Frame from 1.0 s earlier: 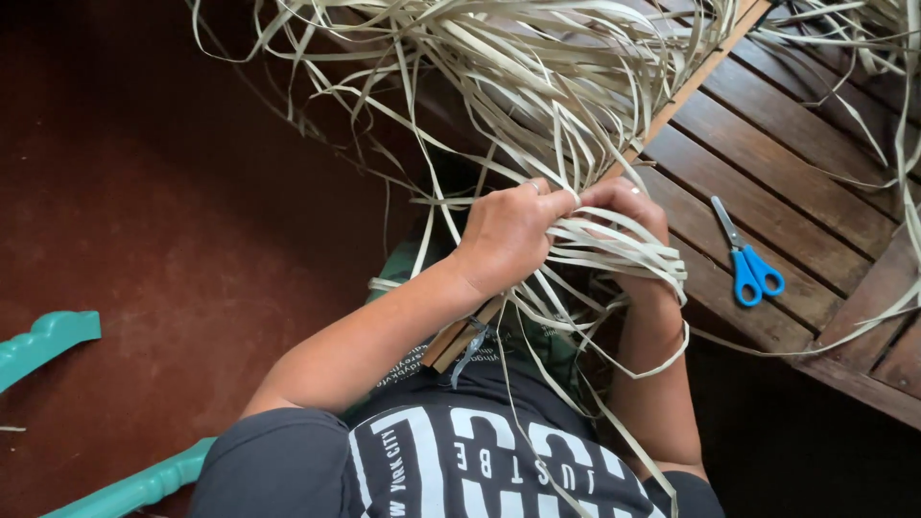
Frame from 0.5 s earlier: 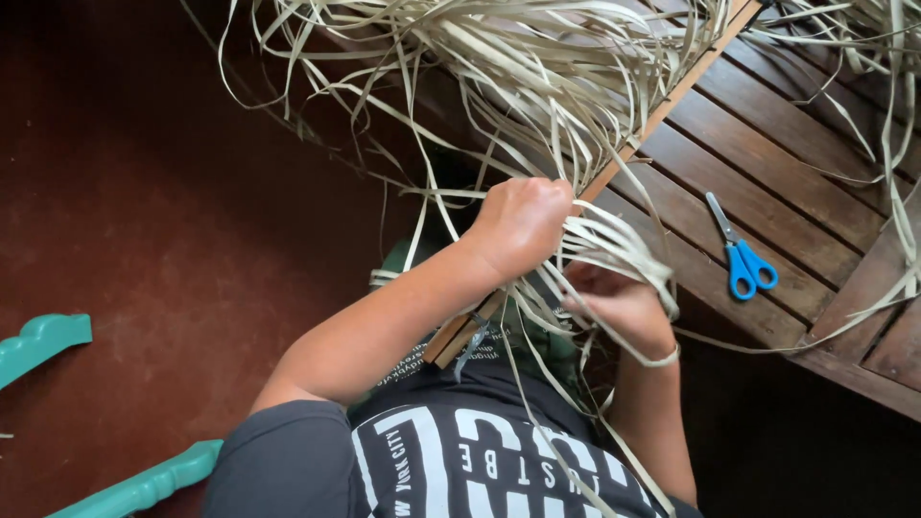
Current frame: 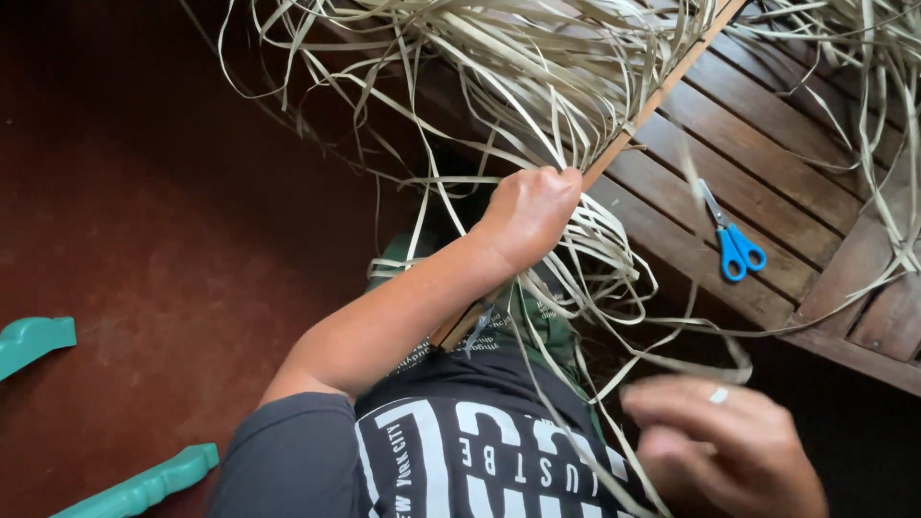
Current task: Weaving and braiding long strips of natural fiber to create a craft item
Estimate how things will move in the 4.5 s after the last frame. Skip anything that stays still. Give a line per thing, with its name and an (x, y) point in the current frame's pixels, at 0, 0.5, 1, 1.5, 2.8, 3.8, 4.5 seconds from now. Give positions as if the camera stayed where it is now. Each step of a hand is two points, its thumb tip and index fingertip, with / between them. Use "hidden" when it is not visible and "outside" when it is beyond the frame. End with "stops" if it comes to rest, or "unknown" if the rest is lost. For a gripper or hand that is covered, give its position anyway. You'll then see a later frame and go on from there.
bunch of pale fiber strips: (583, 230) (577, 212) (574, 183) (535, 169) (526, 198) (509, 209) (503, 229)
left hand: (527, 206)/(554, 210) (556, 197)/(555, 203) (555, 203)/(543, 199) (509, 12)/(509, 7) (509, 241)/(501, 217) (493, 251)/(497, 204) (459, 291)/(440, 292)
right hand: (646, 421)/(636, 389) (588, 258)/(577, 233) (554, 245)/(562, 241) (537, 248)/(556, 273) (540, 207)/(565, 150) (504, 233)/(505, 174) (513, 265)/(499, 230)

